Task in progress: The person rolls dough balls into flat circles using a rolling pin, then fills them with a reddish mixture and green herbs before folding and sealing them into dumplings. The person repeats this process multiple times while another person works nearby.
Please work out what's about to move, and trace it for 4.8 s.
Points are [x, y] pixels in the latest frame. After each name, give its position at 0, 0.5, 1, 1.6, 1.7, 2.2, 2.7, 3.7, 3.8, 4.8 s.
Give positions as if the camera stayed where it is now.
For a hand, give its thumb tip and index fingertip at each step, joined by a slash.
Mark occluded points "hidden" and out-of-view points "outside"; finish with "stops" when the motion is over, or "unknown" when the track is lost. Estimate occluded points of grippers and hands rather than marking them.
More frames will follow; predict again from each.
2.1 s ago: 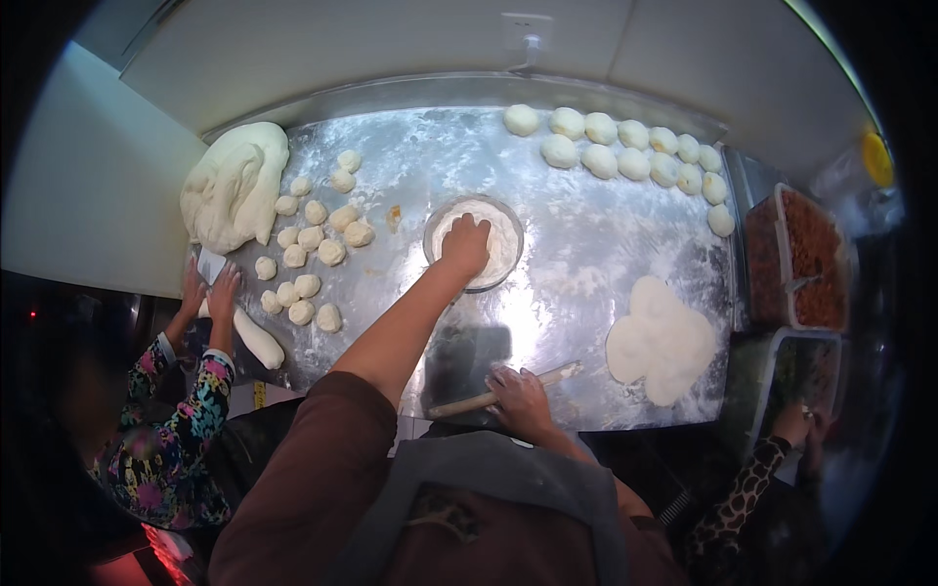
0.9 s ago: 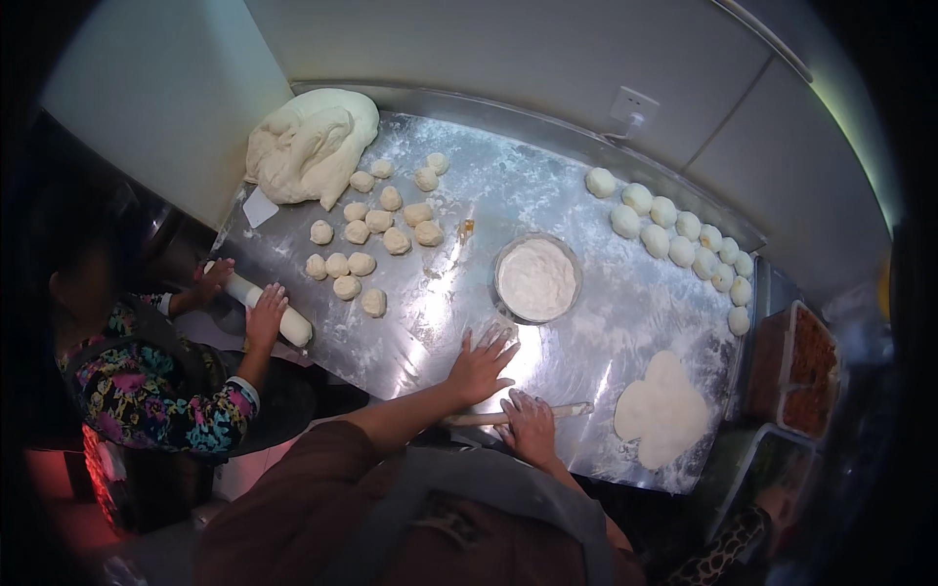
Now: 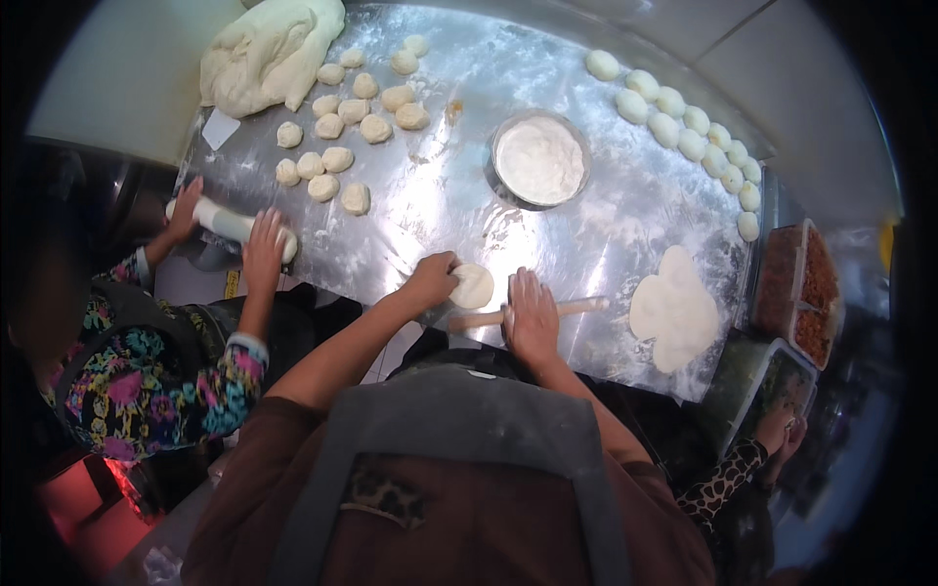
wooden rolling pin: [528, 312] [537, 285] [530, 263] [524, 308] [527, 294] [527, 264] [523, 267] [517, 310] [522, 315] [520, 278]
left hand: [456, 281]/[459, 268] [475, 275]/[475, 265] [477, 263]/[475, 251] [450, 270]/[451, 263] [472, 279]/[470, 272] [475, 262]/[473, 256] [466, 254]/[467, 246] [440, 286]/[444, 281] [450, 296]/[453, 294] [450, 272]/[447, 272]
right hand: [509, 295]/[518, 263] [503, 266]/[514, 235] [492, 224]/[507, 195] [504, 308]/[516, 277] [500, 281]/[512, 250] [488, 224]/[505, 194] [485, 226]/[499, 196] [502, 306]/[514, 274] [501, 304]/[515, 270] [484, 233]/[499, 207]

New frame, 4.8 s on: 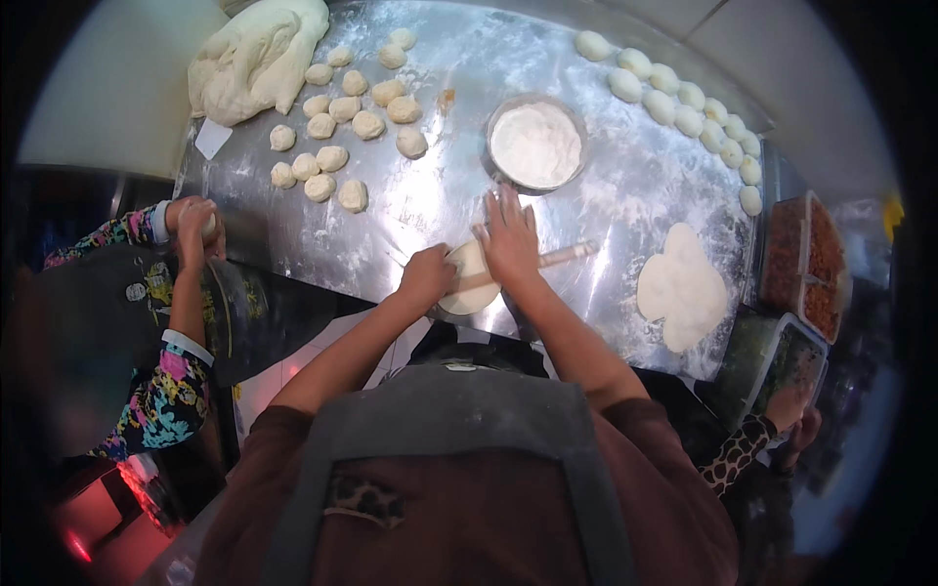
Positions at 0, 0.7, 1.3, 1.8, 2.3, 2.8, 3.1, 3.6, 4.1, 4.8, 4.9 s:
wooden rolling pin: [520, 268] [513, 225] [468, 196] stops
round dough wrapper: [469, 278] [442, 268] [532, 258] [585, 291] [589, 292] [574, 283] [570, 282] [577, 284] [573, 277] hidden hidden
round dough wrapper: hidden hidden hidden [649, 284] [649, 284] [651, 285] [636, 279] [668, 273] [655, 270] [610, 404] [611, 433]
left hand: [447, 269]/[444, 269] [417, 262]/[425, 259] [491, 221]/[530, 225] [577, 250]/[594, 257] [585, 253]/[598, 263] [571, 241]/[589, 255] [567, 240]/[582, 254] [576, 241]/[588, 256] [571, 233]/[591, 253] [644, 403]/[642, 420] [633, 442]/[635, 450]
right hand: [480, 226]/[493, 197] [497, 224]/[512, 204] [641, 303]/[658, 297] [689, 300]/[705, 302] [679, 319]/[688, 323] [669, 303]/[675, 293] [654, 275]/[667, 269] [688, 275]/[699, 274] [666, 268]/[684, 262] [630, 420]/[654, 414] [625, 451]/[654, 448]

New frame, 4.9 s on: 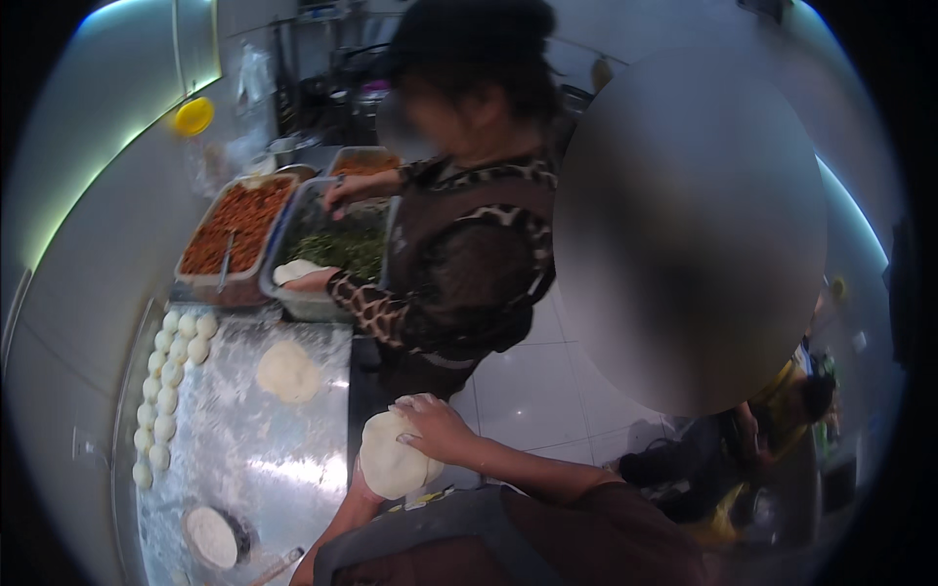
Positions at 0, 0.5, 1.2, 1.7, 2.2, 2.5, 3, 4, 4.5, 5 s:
round dough wrapper: hidden hidden [627, 292] [557, 202] [419, 153] [375, 152] [318, 167] stops
round dough wrapper: [397, 453] [562, 385] [630, 288] [608, 228] [509, 174] [468, 155] [409, 139] [357, 183] [360, 197] [325, 203]
dark-handled ladle: hidden hidden hidden hidden [297, 191] [297, 191] [297, 191] [296, 191] [289, 201] [277, 186]
left hand: [391, 438]/[408, 420] [561, 360]/[582, 363] [627, 276]/[642, 283] [544, 197]/[555, 195] [395, 155]/[404, 144] [353, 156]/[361, 147] [300, 169]/[309, 161] [337, 185]/[340, 174] [344, 195]/[343, 190] [312, 200]/[311, 194]
right hand: [404, 439]/[396, 407] [573, 380]/[574, 362] [640, 279]/[639, 277] [611, 217]/[606, 216] [512, 163]/[507, 165] [469, 144]/[465, 147] [406, 130]/[403, 134] [313, 185]/[306, 185] [301, 193]/[305, 192] [290, 173]/[290, 176]

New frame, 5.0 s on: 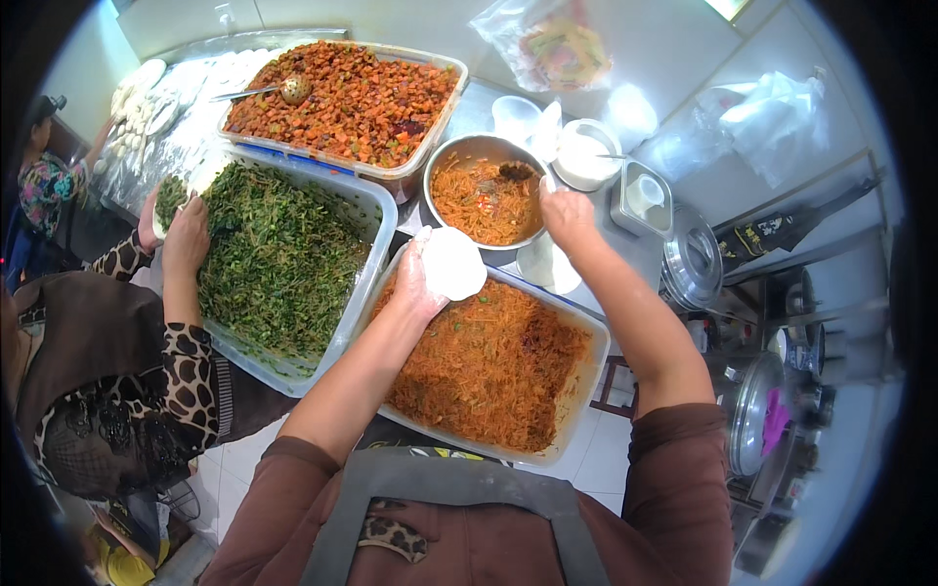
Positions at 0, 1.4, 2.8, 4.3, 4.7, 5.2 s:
round dough wrapper: [451, 264] [458, 237] [469, 256] [483, 188] [479, 184] [480, 207]
dark-handled ladle: [523, 174] [511, 208] [499, 191] [525, 177] [530, 170] [504, 189]
left hand: [424, 230]/[452, 230] [436, 212]/[461, 208] [448, 230]/[475, 227] [458, 164]/[486, 160] [462, 157]/[488, 157] [464, 184]/[486, 181]
right hand: [548, 198]/[552, 200] [538, 224]/[543, 226] [516, 200]/[518, 209] [560, 239]/[560, 210] [555, 239]/[557, 208] [502, 227]/[529, 187]

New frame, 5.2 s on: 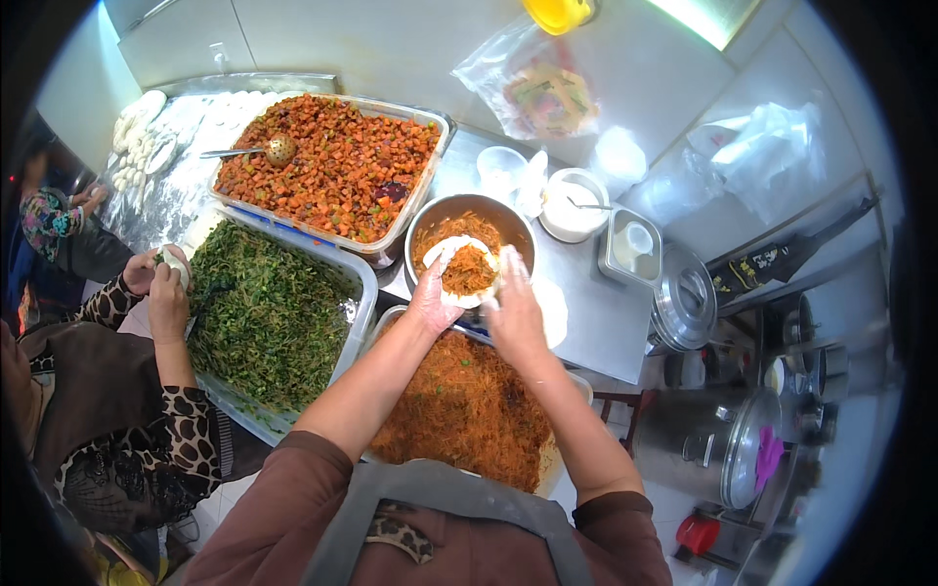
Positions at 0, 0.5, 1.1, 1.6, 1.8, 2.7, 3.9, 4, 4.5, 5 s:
round dough wrapper: [465, 271] [460, 312] [447, 359] [441, 388] [442, 399] [481, 431] [467, 445] [468, 446] stops
dark-handled ladle: [489, 251] [469, 265] stops
left hand: [448, 249]/[470, 244] [459, 288]/[475, 283] [427, 336]/[452, 323] [427, 366]/[453, 357] [428, 375]/[457, 367] [480, 419]/[493, 404] [478, 439]/[493, 429] [482, 440]/[494, 431] [478, 442]/[489, 438] [475, 446]/[490, 438]
right hand: [483, 295]/[511, 254] [464, 325]/[487, 280] [510, 362]/[500, 349] [479, 419]/[479, 397] [473, 430]/[479, 403] [525, 425]/[524, 417] [497, 429]/[488, 421] [498, 431]/[489, 424] [494, 445]/[488, 439] [490, 450]/[486, 444]

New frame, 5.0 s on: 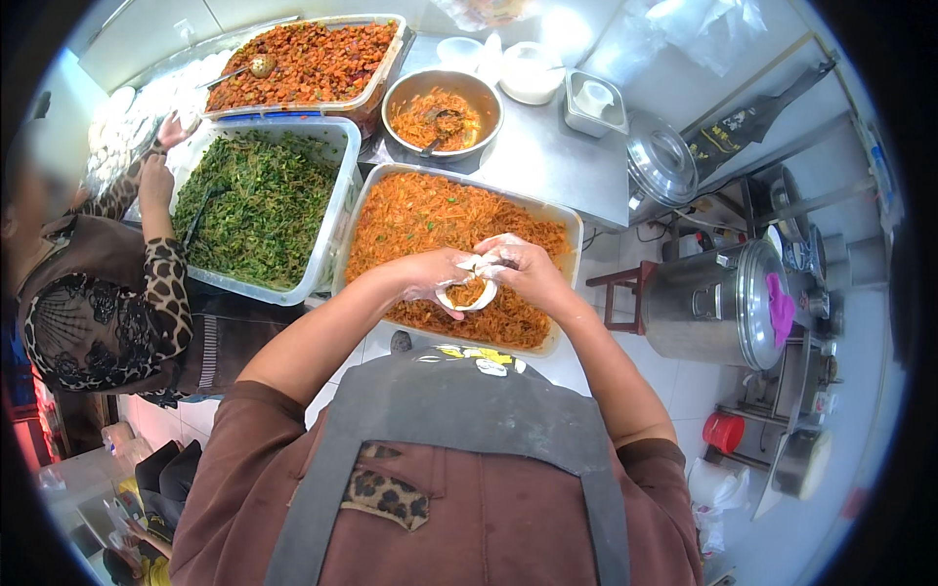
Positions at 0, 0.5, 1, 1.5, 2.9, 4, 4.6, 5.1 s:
round dough wrapper: [467, 284] [468, 277] [468, 272] [469, 279] [469, 282] [463, 257] [465, 239] [469, 226]
left hand: [475, 276]/[489, 272] [472, 265]/[487, 264] [471, 264]/[487, 253] [471, 264]/[488, 261] [471, 259]/[489, 256] [452, 213]/[486, 234] [437, 191]/[487, 201] [443, 180]/[488, 189]
right hand: [489, 271]/[484, 267] [495, 268]/[490, 262] [492, 264]/[488, 257] [488, 270]/[484, 262] [490, 272]/[484, 261] [488, 264]/[485, 251] [487, 240]/[489, 231] [495, 237]/[498, 224]

